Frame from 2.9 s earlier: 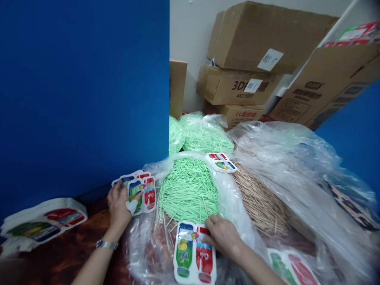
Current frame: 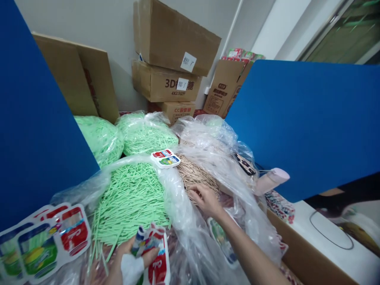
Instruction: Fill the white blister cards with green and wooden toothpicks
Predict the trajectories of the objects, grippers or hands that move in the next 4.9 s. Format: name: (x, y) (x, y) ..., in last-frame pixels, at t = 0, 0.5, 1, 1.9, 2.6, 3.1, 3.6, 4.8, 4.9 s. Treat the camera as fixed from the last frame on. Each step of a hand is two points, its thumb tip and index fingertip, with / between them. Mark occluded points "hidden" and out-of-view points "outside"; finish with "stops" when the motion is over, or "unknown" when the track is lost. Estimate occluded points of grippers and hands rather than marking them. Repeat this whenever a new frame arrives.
green and red soda-print pouch: hidden (152, 237) (166, 219) (174, 211) (150, 215) (102, 230) (121, 253) (123, 265) (123, 263)
bunch of wooden-brown sticks: hidden (192, 187) (204, 182) (204, 181) hidden hidden hidden hidden hidden
right hand: (191, 196)/(189, 195) (194, 191)/(191, 191) (202, 176)/(198, 181) (197, 183)/(192, 183) (181, 181)/(175, 175) (144, 227)/(153, 227) (141, 235)/(143, 212) (121, 211)/(121, 211) (121, 210)/(122, 211)

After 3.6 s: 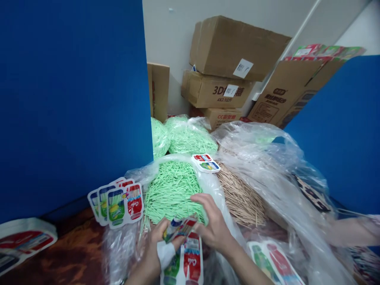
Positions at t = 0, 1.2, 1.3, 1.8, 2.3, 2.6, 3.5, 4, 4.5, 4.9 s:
green and red soda-print pouch: (180, 230) (176, 241) (176, 239) (177, 236) (178, 230) (178, 230) (172, 208) (177, 209) (173, 204) (171, 208)
bunch of green sticks: hidden hidden hidden (175, 187) (186, 194) (183, 186) (194, 184) (195, 182) hidden hidden
left hand: (182, 239)/(174, 239) (171, 256)/(160, 262) (171, 255)/(160, 261) (174, 250)/(162, 255) (172, 244)/(159, 248) (171, 241)/(157, 247) (171, 220)/(160, 230) (176, 218)/(167, 229) (173, 214)/(167, 225) (171, 215)/(166, 224)
right hand: (193, 223)/(191, 204) (165, 197)/(165, 198) (165, 196)/(165, 198) (174, 190)/(174, 192) (179, 183)/(179, 187) (182, 181)/(180, 184) (192, 177)/(191, 176) (192, 184)/(184, 187) (182, 197)/(182, 178) (179, 206)/(171, 197)

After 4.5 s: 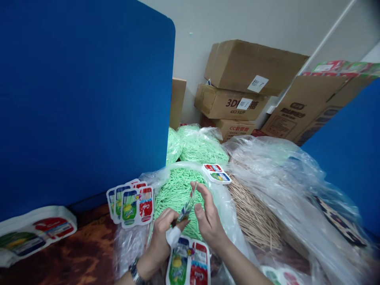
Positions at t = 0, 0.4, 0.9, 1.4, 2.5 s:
green and red soda-print pouch: (186, 209) (184, 213) (184, 210) (168, 231) (141, 209)
left hand: (184, 220)/(178, 229) (182, 221)/(177, 229) (173, 214)/(173, 215) (161, 232)/(160, 225) (176, 268)/(181, 252)
right hand: (196, 203)/(196, 185) (192, 212)/(185, 201) (198, 200)/(196, 199) (191, 232)/(188, 225) (203, 250)/(202, 241)

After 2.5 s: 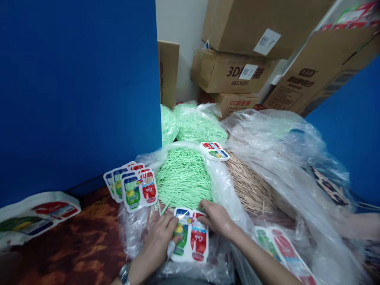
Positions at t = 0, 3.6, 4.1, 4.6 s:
green and red soda-print pouch: (190, 235) hidden hidden (219, 209)
bunch of wooden-brown sticks: hidden hidden (259, 200) (269, 192)
right hand: (201, 218)/(201, 211) (266, 207)/(262, 206) (260, 204)/(256, 204) (266, 186)/(257, 186)

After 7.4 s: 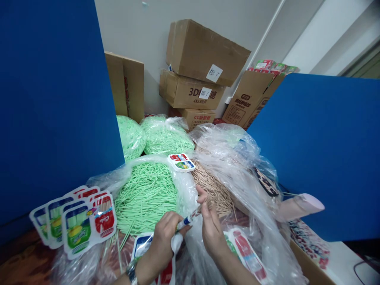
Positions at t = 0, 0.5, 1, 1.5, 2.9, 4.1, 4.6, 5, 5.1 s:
green and red soda-print pouch: (189, 219) (187, 220) (185, 218) (176, 218) outside (155, 268) (158, 254) (161, 257) (165, 264)
bunch of green sticks: hidden hidden hidden hidden hidden (160, 205) (162, 197) (160, 198) (156, 208)
left hand: (187, 224)/(185, 228) (187, 224)/(181, 233) (187, 224)/(181, 230) (183, 226)/(179, 220) outside outside (150, 273)/(140, 281) (154, 278)/(144, 282) (156, 284)/outside

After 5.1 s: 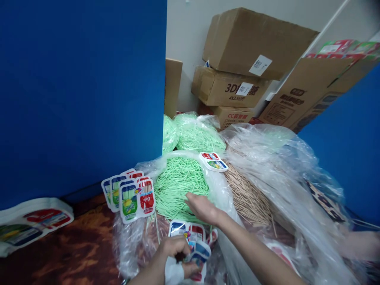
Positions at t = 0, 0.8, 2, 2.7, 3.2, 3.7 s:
green and red soda-print pouch: (201, 251) (197, 245) (184, 207) (186, 203) (169, 214) (133, 201)
bunch of green sticks: (189, 199) (193, 188) (190, 196) hidden hidden hidden
left hand: (195, 266)/(184, 264) (189, 257)/(180, 260) (184, 215)/(179, 222) (171, 207)/(169, 211) (167, 221)/(168, 214) (130, 201)/(126, 196)
right hand: (187, 202)/(188, 204) (196, 191)/(193, 193) (194, 202)/(187, 193) (197, 191)/(197, 192) (188, 201)/(185, 197) (169, 223)/(165, 229)

